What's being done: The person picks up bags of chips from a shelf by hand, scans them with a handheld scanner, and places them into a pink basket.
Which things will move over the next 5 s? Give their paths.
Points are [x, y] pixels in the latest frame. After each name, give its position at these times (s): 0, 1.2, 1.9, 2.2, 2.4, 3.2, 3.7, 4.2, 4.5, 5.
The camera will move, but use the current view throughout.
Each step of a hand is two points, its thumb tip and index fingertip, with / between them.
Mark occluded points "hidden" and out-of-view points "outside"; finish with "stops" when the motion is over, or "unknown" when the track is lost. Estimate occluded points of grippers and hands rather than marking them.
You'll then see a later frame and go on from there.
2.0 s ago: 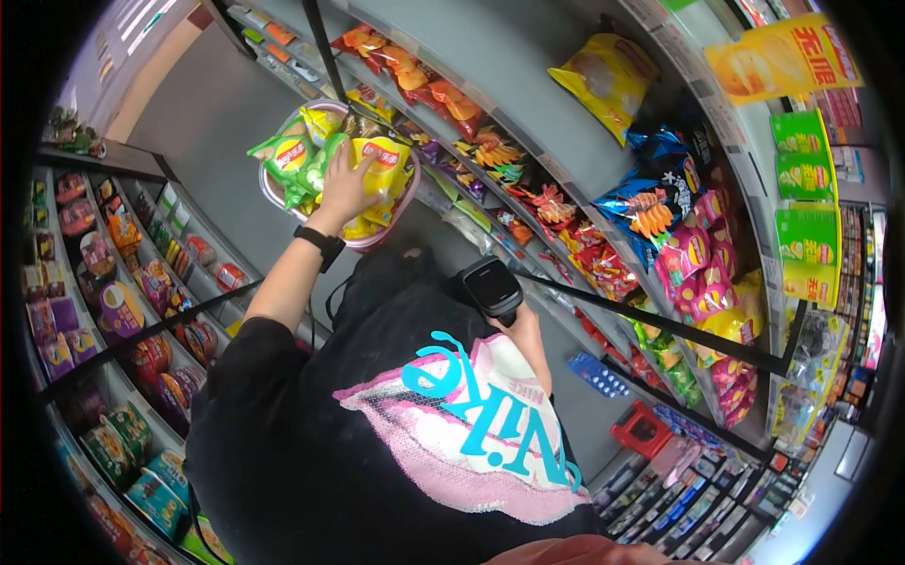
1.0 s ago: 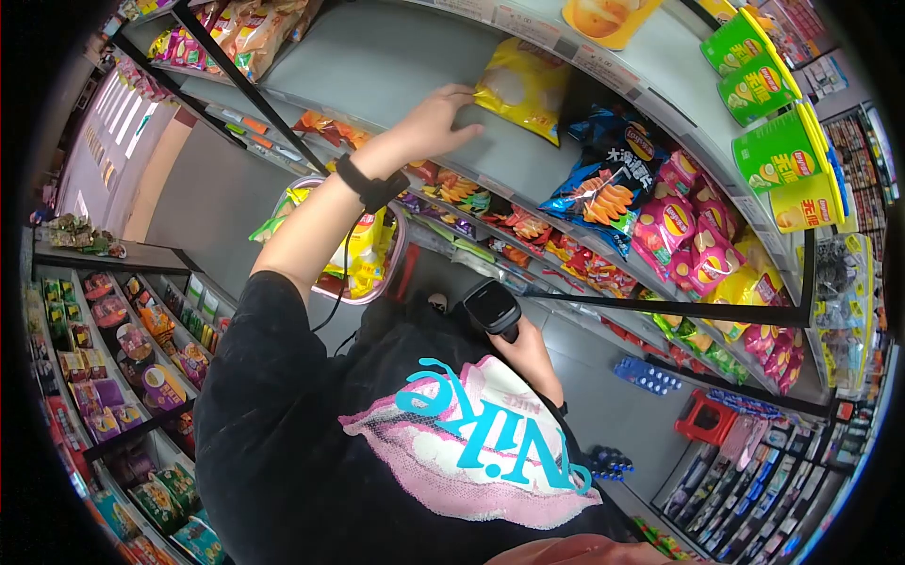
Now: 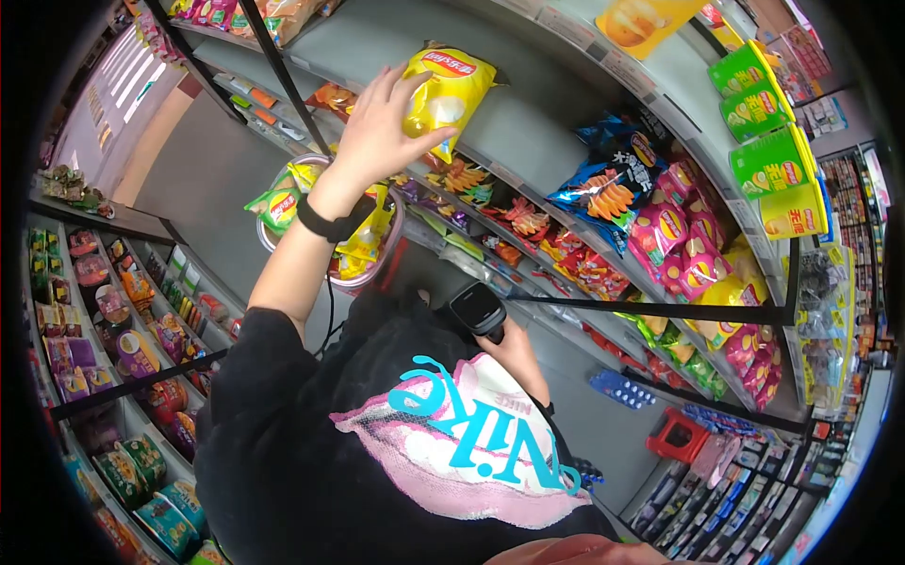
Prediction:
black handheld barcode scanner: [478, 309] [468, 310] [478, 316] [475, 311] [473, 309] [476, 304] [479, 305] [488, 302] [508, 296] [561, 326]
yellow Lay's chip bag: [444, 96] [266, 166] [296, 204] stops
left hand: [446, 128]/[429, 76] [268, 190]/[245, 168] [292, 228]/[283, 201] [294, 233]/[280, 205] [296, 231]/[281, 205] [416, 143]/[426, 116] [504, 141]/[509, 120] [502, 140]/[509, 118] stops
right hand: [479, 337]/[488, 314] [469, 337]/[480, 317] [476, 340]/[489, 323] [473, 336]/[485, 320] [472, 334]/[484, 319] [476, 330]/[484, 310] [478, 331]/[488, 313] [489, 330]/[500, 311] [511, 325]/[521, 308] [557, 353]/[565, 332]

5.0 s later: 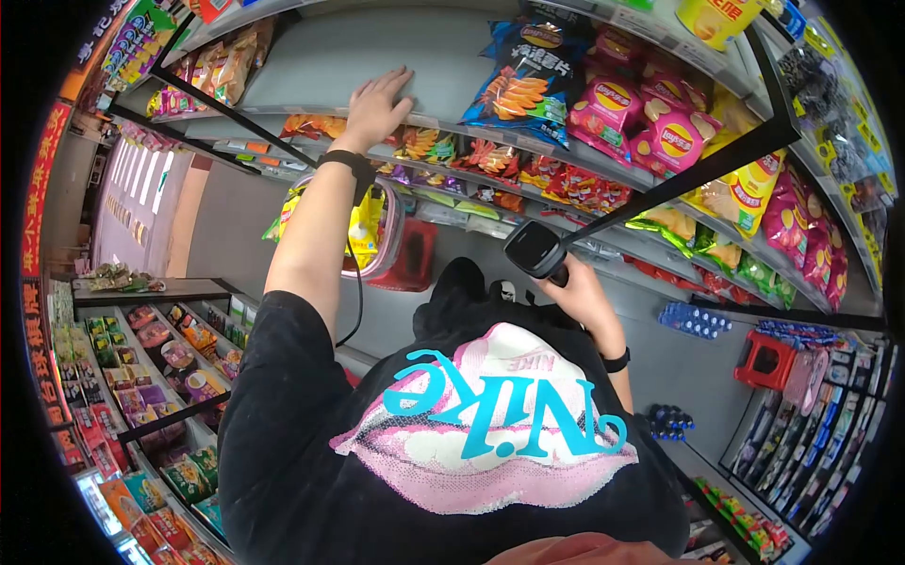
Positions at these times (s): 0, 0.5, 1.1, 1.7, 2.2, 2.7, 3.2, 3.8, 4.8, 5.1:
black handheld barcode scanner: [536, 250] [541, 258] [557, 252] [542, 254] [537, 253] [535, 254] stops
right hand: [538, 281]/[546, 255] [545, 286]/[553, 264] [559, 281]/[569, 263] [546, 283]/[557, 263] [543, 279]/[553, 262] [542, 280]/[551, 261] stops

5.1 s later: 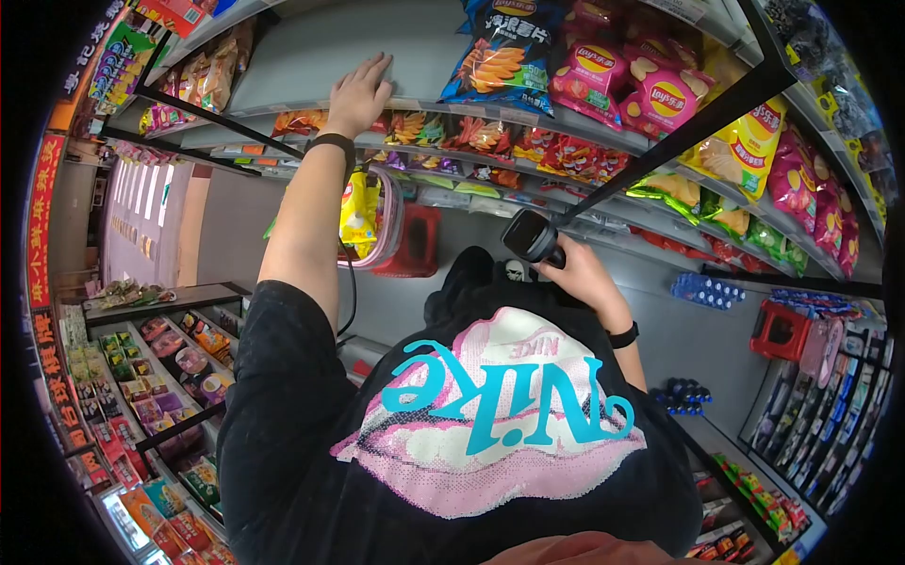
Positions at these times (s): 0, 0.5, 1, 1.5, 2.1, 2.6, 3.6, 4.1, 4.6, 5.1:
black handheld barcode scanner: [530, 236] [528, 236] [527, 237] [525, 236] [517, 234] [567, 183] [597, 172] [522, 182] [503, 206] [504, 208]
left hand: [386, 83]/[385, 57] [385, 83]/[386, 56] [386, 83]/[386, 57] [386, 83]/[386, 57] [385, 81]/[386, 56] [385, 80]/[388, 58] [390, 82]/[387, 62] [392, 81]/[389, 61] [394, 80]/[390, 60] [427, 71]/[417, 40]
right hand: [538, 266]/[549, 246] [536, 266]/[547, 247] [536, 264]/[546, 245] [533, 264]/[543, 244] [526, 262]/[537, 240] [551, 212]/[567, 188] [569, 184]/[576, 182] [506, 210]/[516, 196] [499, 234]/[510, 211] [501, 238]/[512, 214]

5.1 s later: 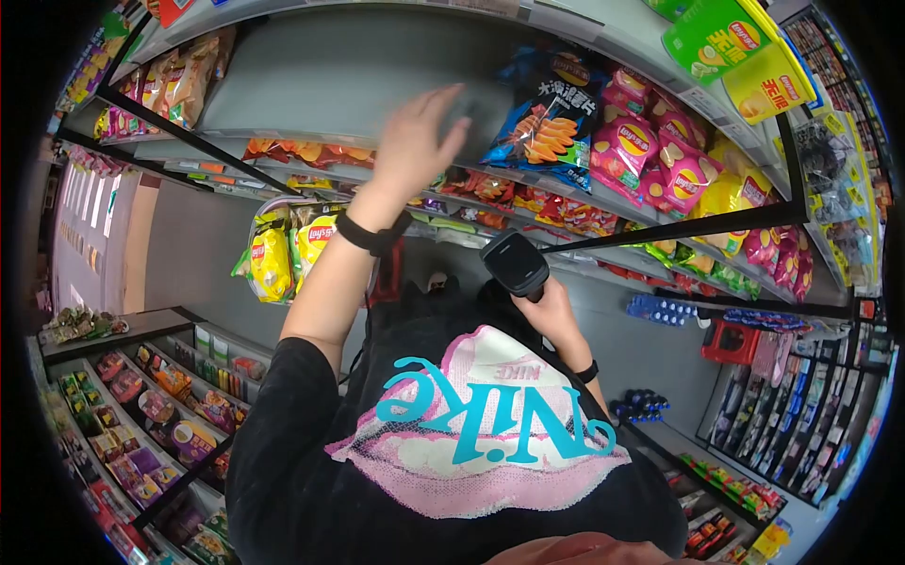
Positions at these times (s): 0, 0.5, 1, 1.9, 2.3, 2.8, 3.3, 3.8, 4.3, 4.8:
black handheld barcode scanner: [515, 264] [509, 266] [510, 264] [497, 261] [496, 265] [496, 266] [499, 269] stops
blue and black Lay's wavy chip bag: [549, 126] [555, 118] [415, 74] [310, 77] [358, 73] [364, 70] [368, 61] [421, 23] [438, 38] [415, 30]
blue and black Lay's wavy chip bag: [526, 68] [526, 68] [526, 68] [526, 68] [526, 68] [526, 68] [526, 68] [526, 68] [526, 68] [562, 78]
left hand: [466, 124]/[457, 86] [544, 148]/[510, 93] [403, 94]/[375, 65] [330, 89]/[285, 62] [381, 100]/[347, 53] [384, 101]/[349, 54] [379, 91]/[352, 40] [429, 22]/[416, 2] [435, 47]/[418, 7] [551, 105]/[557, 38]
right hand: [513, 294]/[521, 270] [509, 295]/[515, 269] [506, 293]/[514, 270] [496, 289]/[503, 269] [495, 292]/[502, 270] [497, 294]/[503, 271] [500, 298]/[506, 273] [504, 296]/[510, 274] stops

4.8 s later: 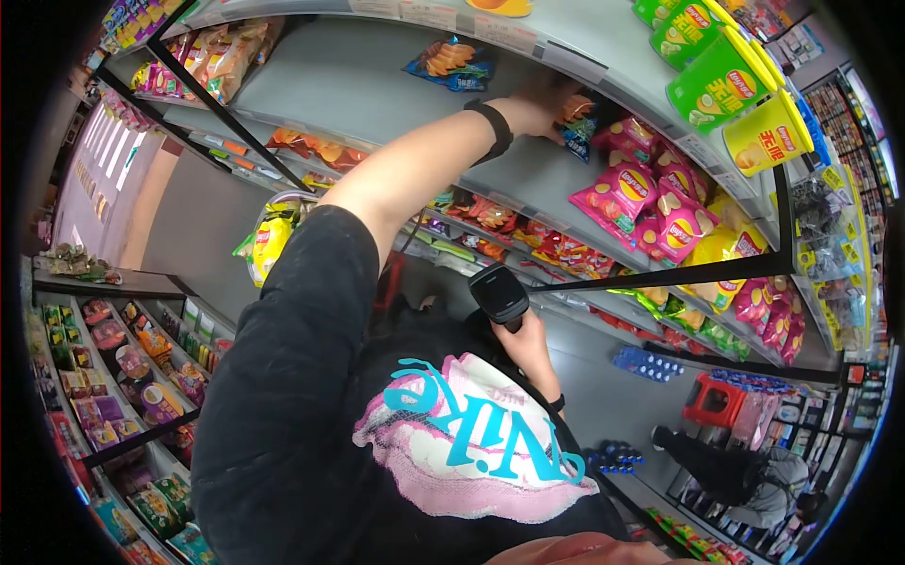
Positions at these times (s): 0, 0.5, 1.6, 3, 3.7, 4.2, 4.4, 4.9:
black handheld barcode scanner: [498, 295] [497, 296] [485, 292] [473, 290] [483, 296] [466, 292] [461, 292] [476, 296]
yellow Lay's chip bag: [331, 249] [331, 249] [331, 249] [331, 249] [331, 249] [331, 249] [305, 250] [316, 248]
blue and black Lay's wavy chip bag: [575, 119] [573, 115] [429, 86] hidden [405, 90] stops
left hand: [563, 145]/[579, 83] [553, 129]/[571, 83] [409, 134]/[422, 68] unknown
right hand: [494, 322]/[504, 299] [494, 322]/[503, 301] [484, 317]/[492, 294] [473, 315]/[482, 296] [476, 321]/[487, 305] [465, 318]/[475, 300] [462, 317]/[470, 298] [471, 323]/[484, 305]

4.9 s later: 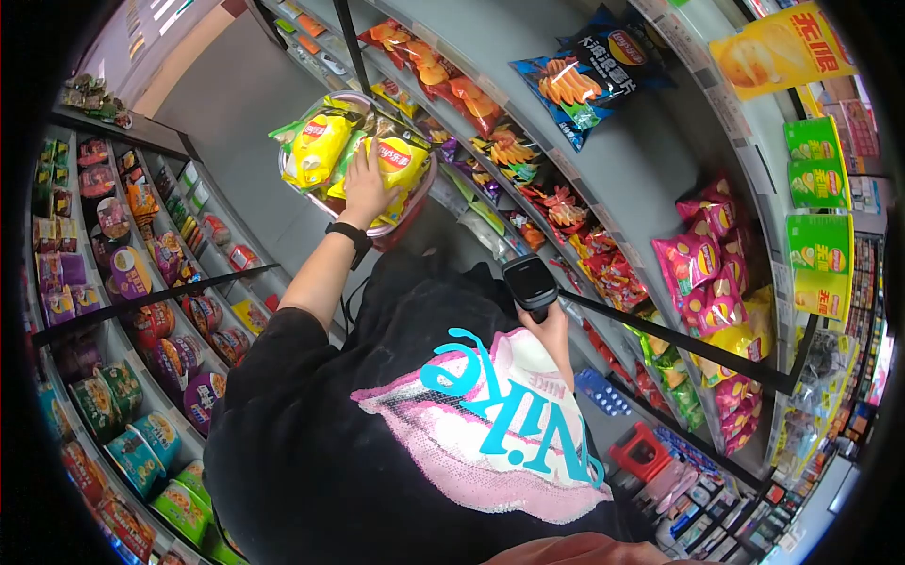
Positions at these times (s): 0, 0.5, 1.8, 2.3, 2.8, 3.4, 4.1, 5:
black handheld barcode scanner: [530, 284] [528, 283] [533, 347] [539, 329] [527, 284] [536, 288] [531, 281] [536, 309]
yellow Lay's chip bag: [392, 169] [392, 171] [481, 277] [428, 147] outside outside outside outside
left hand: [398, 188]/[374, 139] [393, 187]/[372, 140] [475, 289]/[455, 227] [433, 171]/[385, 100] outside outside [329, 98]/[308, 63] [320, 160]/[290, 151]
right hand: [517, 307]/[532, 295] [520, 307]/[532, 294] [533, 374]/[538, 349] [535, 355]/[544, 331] [518, 310]/[534, 296] [517, 307]/[538, 297] [519, 307]/[536, 294] [529, 334]/[546, 321]

